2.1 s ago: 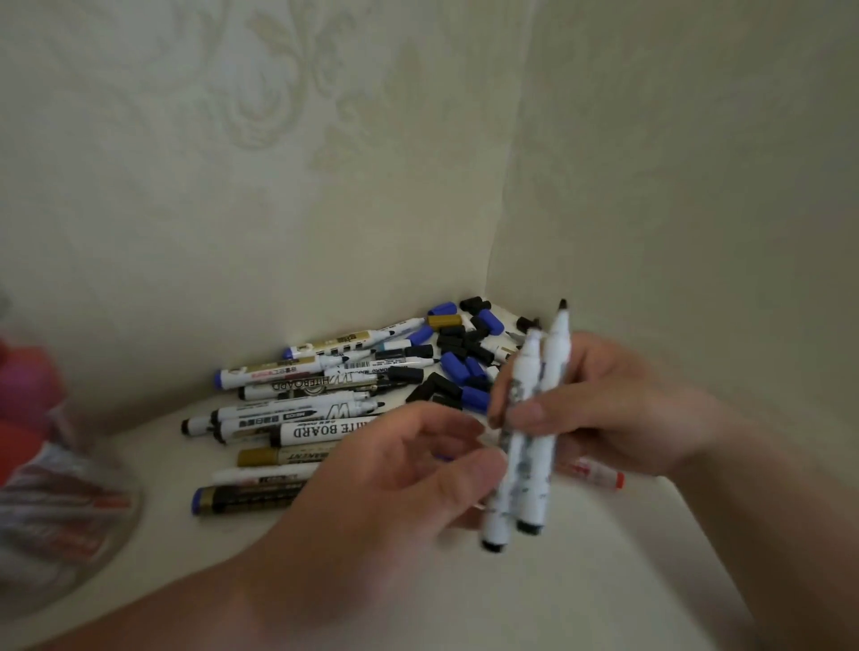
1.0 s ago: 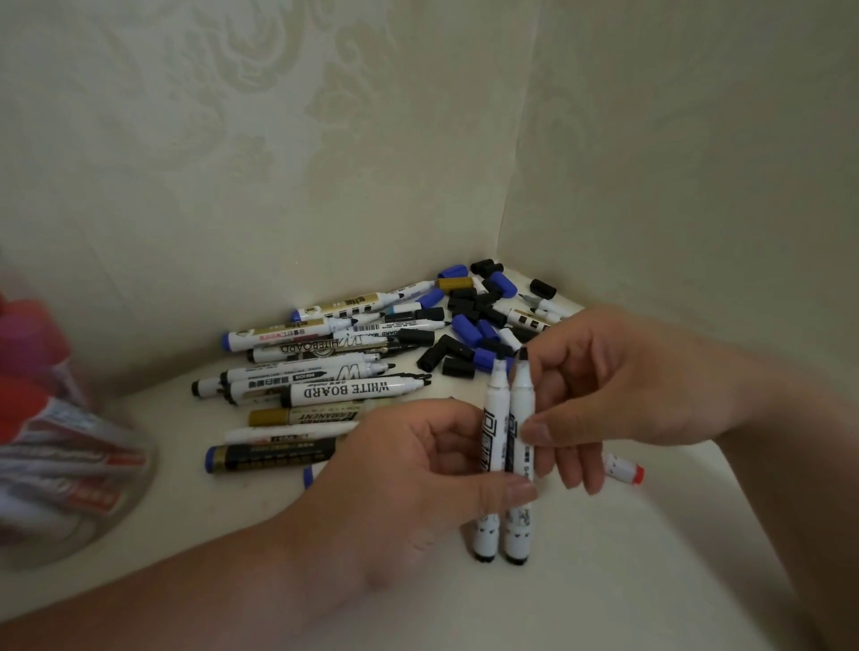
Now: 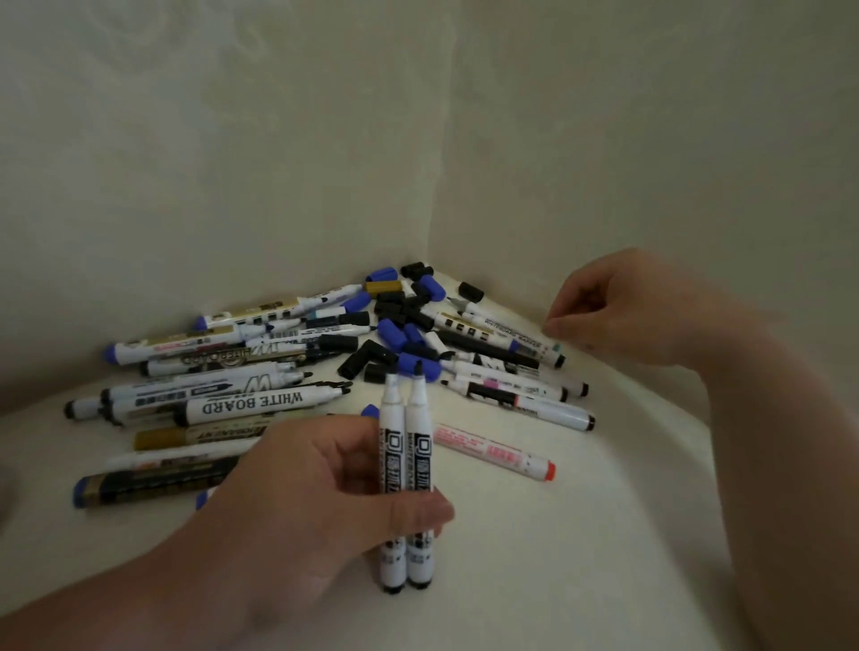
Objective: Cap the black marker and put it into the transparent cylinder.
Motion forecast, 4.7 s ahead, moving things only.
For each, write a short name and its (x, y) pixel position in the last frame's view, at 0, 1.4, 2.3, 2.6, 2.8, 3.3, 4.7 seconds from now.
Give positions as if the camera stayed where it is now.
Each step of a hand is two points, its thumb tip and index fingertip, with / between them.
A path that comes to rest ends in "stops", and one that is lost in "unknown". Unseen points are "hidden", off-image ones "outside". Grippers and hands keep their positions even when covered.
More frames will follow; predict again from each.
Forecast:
pair of white markers with black tips: (407, 481) (401, 471) (401, 474) (398, 467) (394, 458) (390, 451) (405, 464)
white marker with black tip: (510, 381) (510, 381) (510, 381) (515, 358) (523, 337) (444, 401) (446, 453)
thin white pen with pink band: hidden (514, 438) (513, 406) (512, 433) stops
left hand: (451, 537)/(450, 477) (432, 515)/(435, 458) (433, 516)/(429, 462) (431, 499)/(432, 454) (419, 479)/(425, 442) (420, 467)/(426, 438) (433, 515)/(449, 422)
right hand: (542, 324)/(555, 327) (514, 367)/(534, 363) (509, 386)/(520, 383) (522, 368)/(530, 365) (503, 376)/(507, 367) (440, 445)/(439, 462) (426, 496)/(461, 493)

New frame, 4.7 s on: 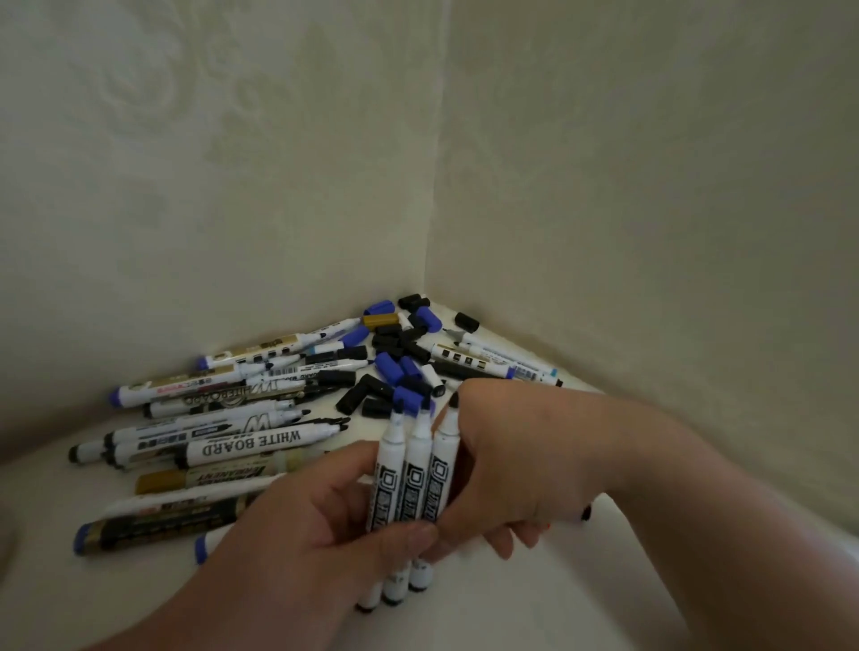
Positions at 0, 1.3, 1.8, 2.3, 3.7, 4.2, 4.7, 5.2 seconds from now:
pair of white markers with black tips: (399, 503) (323, 437) (316, 414) (323, 424) (357, 516) (366, 527) (330, 520) (350, 514)
white marker with black tip: (436, 494) (354, 409) (352, 391) (357, 399) (392, 503) (405, 515) (367, 510) (387, 505)
white marker with black tip: (494, 360) (512, 316) (428, 364) (389, 385) (425, 502) (436, 518) (397, 508) (412, 510)
black marker cap: hidden hidden hidden hidden hidden (412, 389) (421, 333) (442, 379)
left hand: (427, 556)/(442, 459) (358, 431)/(382, 411) (353, 415)/(372, 398) (364, 420)/(378, 388) (444, 521)/(460, 524) (469, 554)/(481, 522) (419, 529)/(447, 487) (437, 539)/(458, 521)
right hand: (420, 536)/(456, 531) (522, 337)/(537, 354) (422, 425)/(428, 425) (379, 440)/(413, 403) (399, 586)/(434, 519) (389, 407)/(375, 398) (428, 324)/(412, 333) (448, 398)/(428, 379)

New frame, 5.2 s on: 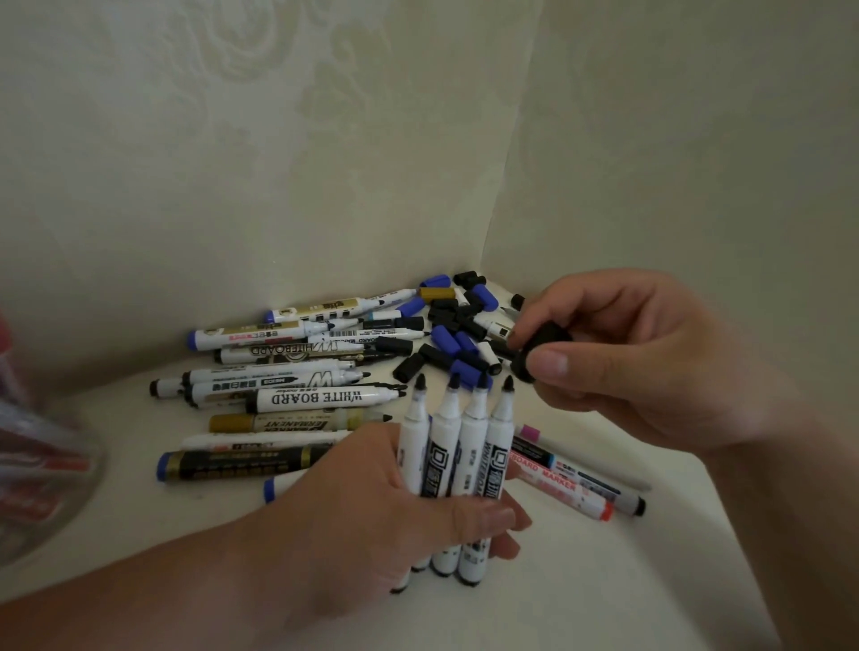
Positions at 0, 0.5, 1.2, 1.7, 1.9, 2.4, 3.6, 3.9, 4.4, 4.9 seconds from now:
white marker with black tip: (490, 481) (503, 486) (493, 477) (493, 471) (496, 473) (494, 477) (495, 471) (509, 488) (504, 479) (490, 483)
black marker cap: (540, 352) (552, 366) (570, 298) (566, 351) (540, 379) (520, 398) (537, 392) (637, 272) (550, 392) (547, 402)
left hand: (518, 512)/(532, 498) (537, 540)/(542, 476) (522, 522)/(520, 481) (529, 497)/(524, 498) (528, 500)/(523, 496) (528, 506)/(527, 492) (524, 505)/(522, 481) (527, 501)/(528, 492) (515, 498)/(535, 465) (510, 504)/(515, 482)
right hand: (551, 370)/(518, 351) (562, 379)/(529, 358) (559, 297)/(555, 262) (578, 315)/(539, 319) (551, 355)/(556, 348) (546, 399)/(510, 373) (530, 407)/(512, 351) (620, 282)/(630, 266) (531, 404)/(528, 384) (414, 357)/(384, 349)

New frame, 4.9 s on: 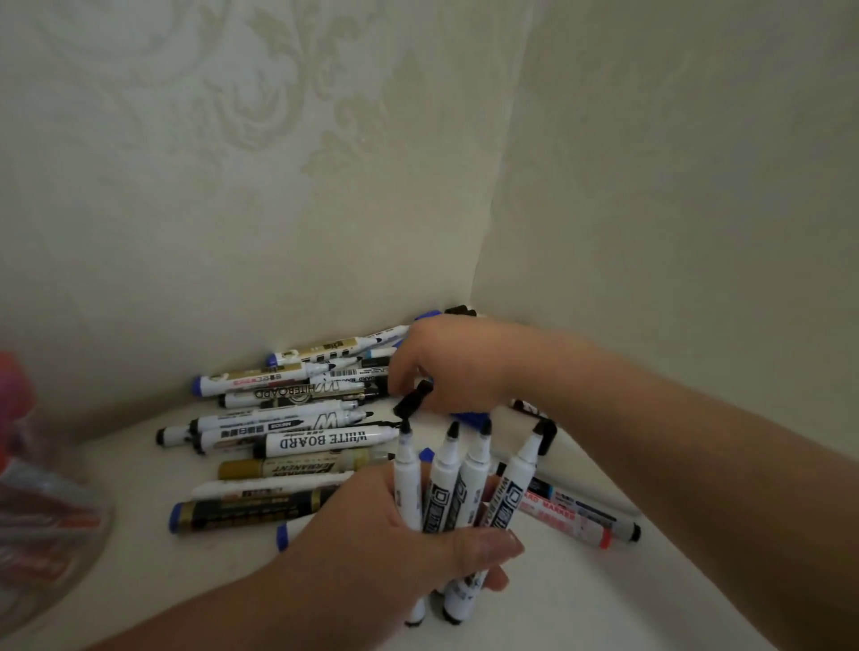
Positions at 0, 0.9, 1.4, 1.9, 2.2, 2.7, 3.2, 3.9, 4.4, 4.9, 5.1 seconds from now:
pair of white markers with black tips: (424, 515) (428, 499) (426, 504) (420, 518) (430, 514) (428, 510) (427, 521) (429, 514) (427, 510) (420, 499) (427, 502)
white marker with black tip: (466, 507) (464, 490) (463, 494) (459, 513) (470, 502) (471, 502) (471, 514) (471, 503) stops
white marker with black tip: (499, 519) (500, 495) (493, 506) (493, 518) (499, 518) (505, 519) (500, 520) (498, 512) (499, 502) (494, 489) (498, 493)
black marker cap: (413, 397) (556, 383) (528, 435) (535, 455) (542, 446) (540, 455) (517, 454) (512, 441) (514, 439) (521, 427) (520, 435)
black marker cap with clip: (394, 384) (394, 384) (394, 384) (394, 384) (394, 384) (394, 384) (394, 384) (392, 382) (492, 299) (534, 331) (525, 348)
left hand: (521, 540)/(522, 518) (515, 521)/(522, 495) (512, 531)/(519, 514) (509, 547)/(519, 521) (514, 532)/(533, 511) (528, 536)/(526, 506) (506, 552)/(525, 512) (500, 534)/(492, 484) (508, 529)/(519, 488) (506, 529)/(517, 481) (511, 525)/(522, 480)
right hand: (414, 395)/(385, 388) (553, 373)/(535, 367) (527, 426)/(516, 414) (538, 456)/(522, 426) (535, 442)/(529, 422) (556, 426)/(551, 432) (416, 388)/(415, 375) (396, 384)/(393, 378) (485, 335)/(478, 312) (545, 328)/(516, 332) (547, 337)/(543, 334)

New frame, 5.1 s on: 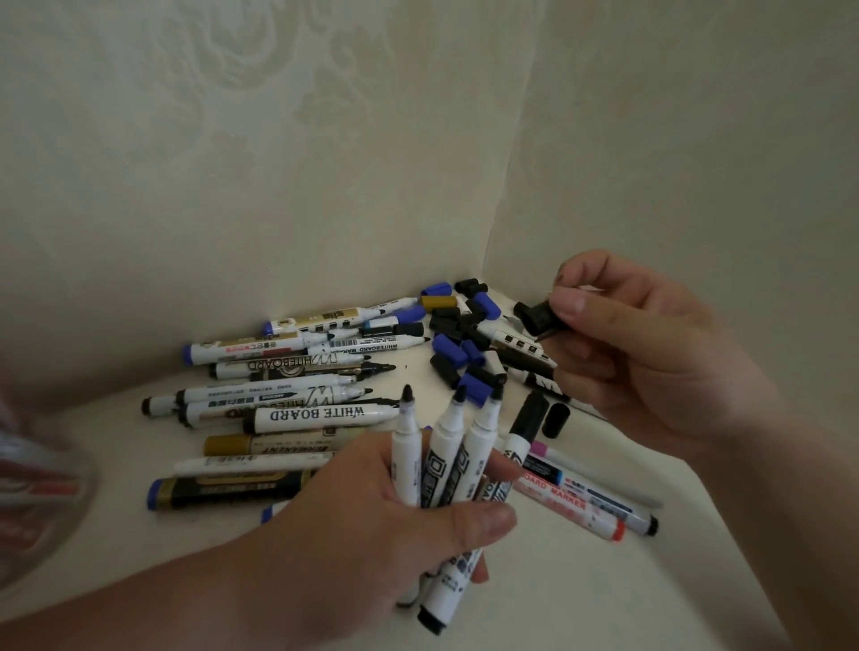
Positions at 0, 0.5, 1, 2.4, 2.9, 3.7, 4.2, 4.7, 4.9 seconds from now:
white marker with black tip: (466, 486) (468, 496) (476, 504) (472, 497) stops
white marker with black tip: (502, 481) (504, 485) (501, 503) (510, 485) (509, 485) (497, 484) stops
black marker cap with clip: (540, 318) (518, 376) (519, 419) (594, 421) stops
black marker cap: (530, 313) (530, 313) (530, 313) (530, 313) (530, 313) (535, 251) (541, 361) (513, 378) (516, 373)
left hand: (515, 517)/(530, 466) (522, 519)/(538, 470) (530, 532)/(537, 473) (520, 545)/(532, 475) (520, 546)/(532, 477) (511, 505)/(523, 472) (518, 510)/(533, 456) (519, 512)/(531, 463) (521, 516)/(536, 462)
right hand: (567, 306)/(562, 304) (540, 352)/(509, 317) (522, 411)/(505, 373) (599, 439)/(589, 420) (604, 406)/(607, 391) (520, 259)/(516, 245) (544, 329)/(531, 343) (519, 342)/(527, 314) (522, 349)/(527, 315)

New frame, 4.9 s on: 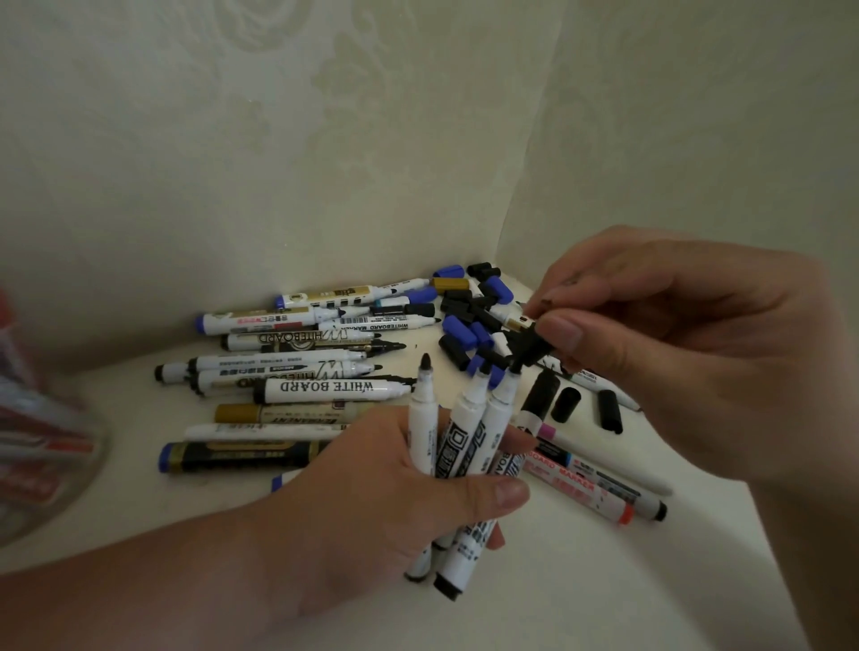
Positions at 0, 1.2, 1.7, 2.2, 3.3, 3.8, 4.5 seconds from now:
black marker cap: (532, 344) (539, 338) (534, 330) (542, 303) (515, 379) (503, 385) (519, 380)
left hand: (530, 490)/(547, 438) (535, 497)/(548, 442) (533, 490)/(548, 433) (532, 485)/(547, 442) (538, 493)/(548, 446) (525, 494)/(537, 453) (526, 482)/(517, 453)
right hand: (538, 320)/(546, 285) (538, 332)/(545, 287) (540, 337)/(534, 283) (564, 279)/(539, 252) (541, 379)/(502, 345) (510, 386)/(516, 357) (578, 226)/(584, 248)

